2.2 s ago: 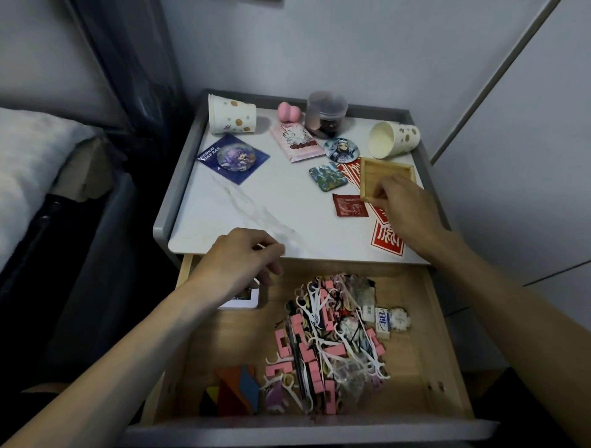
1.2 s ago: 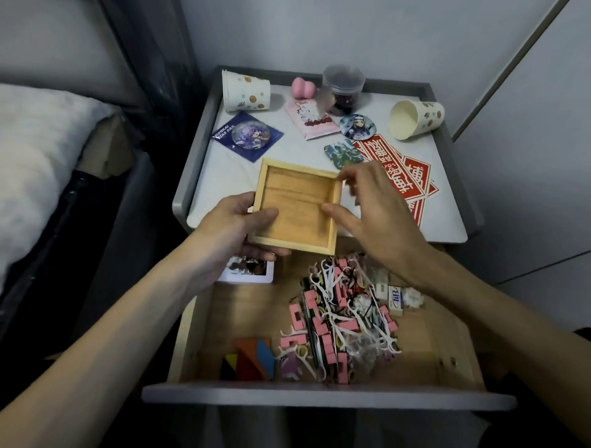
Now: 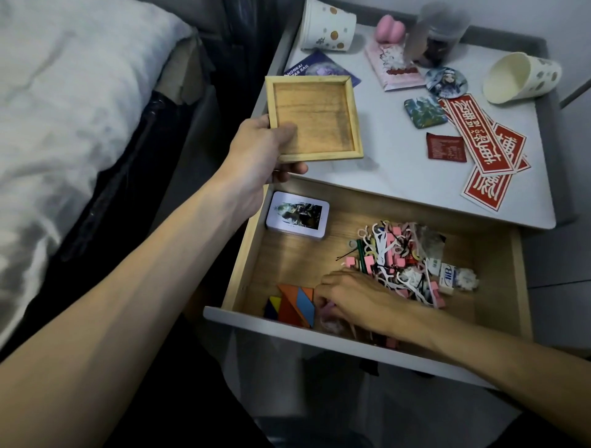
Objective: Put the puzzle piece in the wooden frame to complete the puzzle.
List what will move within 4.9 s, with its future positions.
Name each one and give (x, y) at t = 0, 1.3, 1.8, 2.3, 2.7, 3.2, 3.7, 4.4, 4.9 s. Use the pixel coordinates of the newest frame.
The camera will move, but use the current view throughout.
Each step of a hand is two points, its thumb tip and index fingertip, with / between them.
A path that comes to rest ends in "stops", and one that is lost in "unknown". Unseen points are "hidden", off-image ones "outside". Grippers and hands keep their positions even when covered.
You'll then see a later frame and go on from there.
square wooden puzzle frame: (314, 118) (315, 120) (314, 119) (315, 118) (329, 129) (375, 176) (381, 178) (385, 196) (385, 189)
large orange triangle piece: (291, 297) (291, 297) (289, 295) (287, 292) (349, 236) (404, 161) (388, 181) (409, 211) (404, 211)
large green triangle piece: hidden hidden hidden hidden (342, 257) (383, 186) (365, 199) (369, 217) (367, 210)
left hand: (290, 126)/(298, 122) (291, 127)/(300, 123) (289, 126)/(297, 124) (291, 126)/(300, 122) (308, 134)/(318, 133) (356, 161)/(364, 179) (362, 178)/(367, 178) (361, 196)/(363, 195) (358, 191)/(361, 190)
right hand: (323, 312)/(318, 305) (296, 301)/(290, 275) unknown

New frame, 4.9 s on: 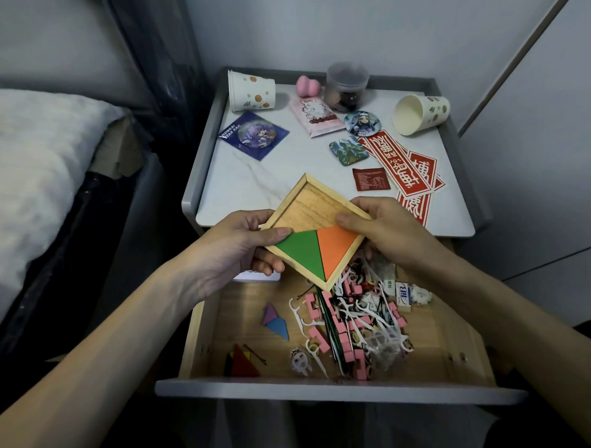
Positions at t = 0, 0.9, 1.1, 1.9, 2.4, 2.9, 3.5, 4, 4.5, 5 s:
square wooden puzzle frame: (316, 229) (294, 218) (293, 217) (232, 173) (236, 170) (235, 168) (235, 169) (235, 168) (235, 170) (283, 222)
large orange triangle piece: (335, 247) (302, 243) (298, 241) (249, 193) (251, 191) (250, 189) (251, 189) (251, 189) (251, 190) (286, 246)
large green triangle piece: (304, 250) (270, 214) (268, 214) (205, 179) (210, 176) (208, 174) (208, 174) (209, 174) (208, 176) (260, 216)
yellow square piece: (247, 355) (247, 355) (247, 355) (247, 355) hidden hidden hidden (236, 339) (242, 319) (307, 227)
small lilac triangle piece: (269, 313) (269, 313) (269, 313) hidden hidden hidden hidden hidden hidden (337, 213)
red triangle piece: (242, 365) (242, 365) (242, 365) (242, 365) (242, 365) (226, 345) hidden hidden hidden (247, 311)
left hand: (290, 235)/(297, 232) (295, 233)/(282, 204) (295, 232)/(274, 201) (240, 189)/(220, 169) (243, 186)/(221, 167) (242, 184)/(219, 165) (243, 186)/(222, 165) (243, 185)/(218, 164) (243, 187)/(218, 168) (283, 235)/(268, 205)
right hand: (337, 215)/(333, 222) (316, 220)/(307, 227) (311, 227)/(303, 231) (264, 312)/(263, 306) (252, 344)/(227, 336) (234, 330)/(236, 322) (227, 338)/(214, 337) (235, 327)/(237, 329) (244, 313)/(250, 308) (313, 224)/(315, 218)

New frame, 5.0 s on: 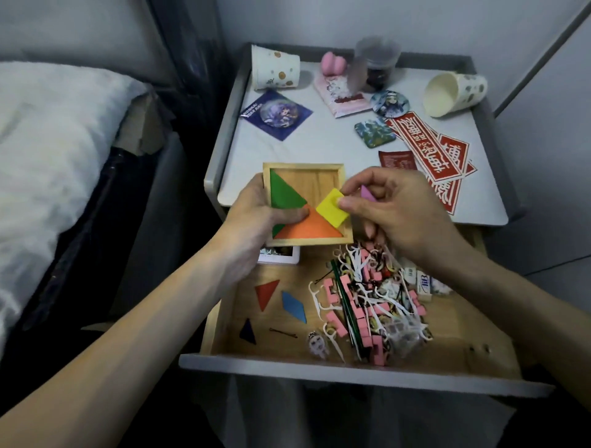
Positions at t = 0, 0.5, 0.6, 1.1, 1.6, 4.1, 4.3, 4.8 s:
square wooden puzzle frame: (307, 203) (323, 225) (319, 218) (310, 218) (311, 224) (256, 164) stops
large orange triangle piece: (309, 227) (322, 247) (320, 240) (308, 240) (306, 247) (264, 185) stops
large green triangle piece: (284, 196) (298, 214) (294, 208) (284, 205) (286, 208) (223, 158) stops
yellow square piece: (333, 208) (337, 215) (333, 211) (325, 213) (325, 219) (268, 159) stops
small lilac triangle piece: (367, 194) (366, 210) (366, 206) (338, 223) (338, 249) (287, 171) stops
left hand: (307, 216)/(292, 185) (319, 234)/(316, 207) (317, 230)/(313, 205) (316, 215)/(306, 202) (318, 219)/(307, 204) (255, 159)/(239, 152) stops
right hand: (340, 204)/(342, 199) (338, 209)/(339, 200) (339, 204)/(336, 191) (345, 218)/(335, 216) (334, 238)/(325, 237) (256, 322)/(247, 322) (254, 321)/(244, 322) (290, 307)/(286, 291)

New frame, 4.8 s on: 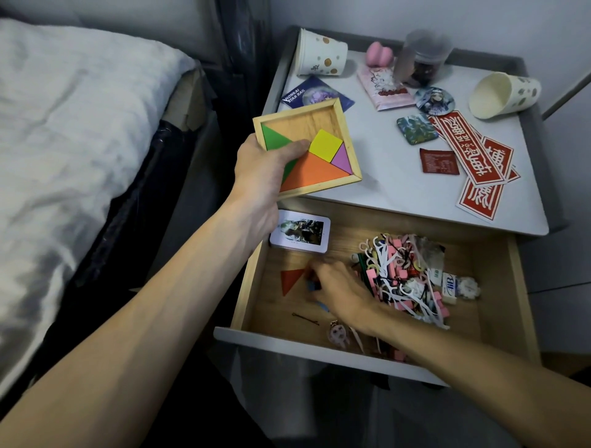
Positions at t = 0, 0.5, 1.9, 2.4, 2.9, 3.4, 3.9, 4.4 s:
square wooden puzzle frame: (307, 149) (308, 150) (372, 232) (360, 233) (360, 232) (362, 229) (298, 166) (289, 155)
large orange triangle piece: (312, 172) (313, 174) (365, 252) (353, 253) (353, 253) (355, 250) (303, 187) (297, 176)
large green triangle piece: (275, 140) (277, 141) (348, 213) (335, 230) (336, 230) (336, 227) (278, 181) (271, 172)
yellow square piece: (325, 145) (326, 148) (391, 235) (377, 236) (377, 237) (377, 234) (315, 160) (304, 148)
small lilac triangle piece: (342, 159) (343, 163) (400, 256) (386, 257) (387, 257) (388, 253) (332, 172) (324, 158)
blue parallelogram piece: (316, 288) (310, 290) (374, 200) (364, 203) (355, 198) (356, 198) (279, 143) (267, 134)
small dark purple triangle piece: hidden hidden (408, 191) (417, 183) (374, 211) (367, 216) (300, 153) (286, 144)
left hand: (309, 145)/(291, 135) (311, 145)/(293, 135) (373, 227)/(369, 199) (365, 206)/(360, 201) (355, 201)/(358, 201) (357, 199)/(359, 199) (292, 151)/(286, 149) (279, 140)/(272, 140)
right hand: (314, 295)/(312, 279) (314, 293)/(317, 280) (379, 200)/(381, 186) (383, 201)/(391, 167) (371, 208)/(364, 203) (368, 204)/(371, 198) (365, 211)/(360, 207) (281, 272)/(283, 275)

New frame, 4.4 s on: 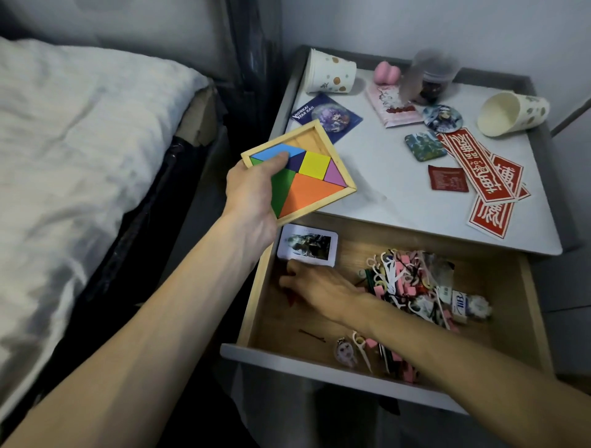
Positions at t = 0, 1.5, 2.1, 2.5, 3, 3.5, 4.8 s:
square wooden puzzle frame: (299, 172) (364, 231) (358, 223) (314, 184) (315, 183) (316, 183) (331, 297)
large orange triangle piece: (307, 192) (346, 255) (340, 246) (313, 204) (316, 202) (316, 202) (317, 313)
large green triangle piece: (281, 188) (338, 235) (325, 227) (293, 198) (294, 198) (296, 197) (309, 293)
yellow square piece: (314, 165) (375, 236) (367, 225) (327, 178) (329, 178) (330, 178) (339, 297)
small lilac triangle piece: (333, 175) (384, 255) (377, 243) (345, 190) (346, 189) (348, 189) (346, 313)
blue parallelogram piece: (278, 151) (342, 204) (335, 198) (288, 165) (291, 162) (293, 162) (318, 273)
small dark purple triangle piece: (296, 162) (354, 223) (350, 213) (310, 173) (313, 170) (314, 170) (323, 285)
red triangle piece: (290, 296) (371, 207) (370, 201) (322, 155) (324, 153) (325, 153) (343, 276)
thin dark hairpin: (312, 335) (312, 335) (312, 335) (312, 335) (312, 335) (316, 350) hidden
left hand: (290, 157)/(282, 156) (355, 208)/(348, 200) (352, 211)/(336, 191) (315, 175)/(298, 166) (314, 172)/(296, 164) (316, 173)/(298, 163) (283, 207)/(255, 195)
right hand: (288, 287)/(290, 290) (379, 205)/(380, 196) (395, 196)/(386, 194) (317, 321)/(315, 313) (334, 316)/(326, 321) (314, 326)/(309, 328) (350, 285)/(344, 293)

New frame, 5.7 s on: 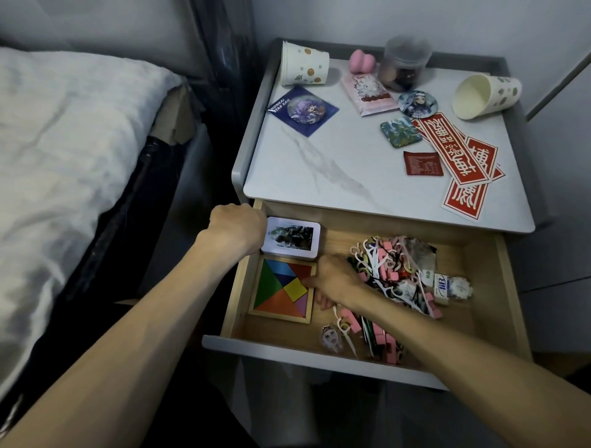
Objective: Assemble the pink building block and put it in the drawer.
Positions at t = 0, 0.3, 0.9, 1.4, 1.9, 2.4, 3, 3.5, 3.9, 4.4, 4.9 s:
square wooden puzzle frame: (283, 289) (299, 295) stops
large green triangle piece: (266, 285) (275, 276) (275, 276) (275, 276) hidden hidden hidden hidden hidden hidden hidden
pink building block piece: hidden hidden hidden hidden (354, 279) (361, 255) (358, 251) stops
pink building block piece: hidden hidden hidden hidden (382, 258) (402, 250) (391, 262) (408, 261) (384, 280) (401, 253) (410, 250)
left hand: (244, 232)/(245, 227) (277, 219)/(265, 213) (358, 282)/(382, 276) (353, 284)/(355, 292) (361, 283)/(354, 275) (373, 270)/(358, 267) (367, 251)/(361, 249) (359, 249)/(360, 238) (356, 249)/(360, 239) (365, 249)/(360, 236) (368, 248)/(367, 246)
right hand: (301, 280)/(316, 298) (344, 290)/(349, 295) (405, 298)/(408, 300) (390, 273)/(386, 267) (371, 274)/(389, 280) (404, 258)/(404, 263) (385, 272)/(408, 279) (401, 264)/(413, 273) (385, 285)/(380, 279) (397, 267)/(395, 253) (400, 256)/(394, 255)

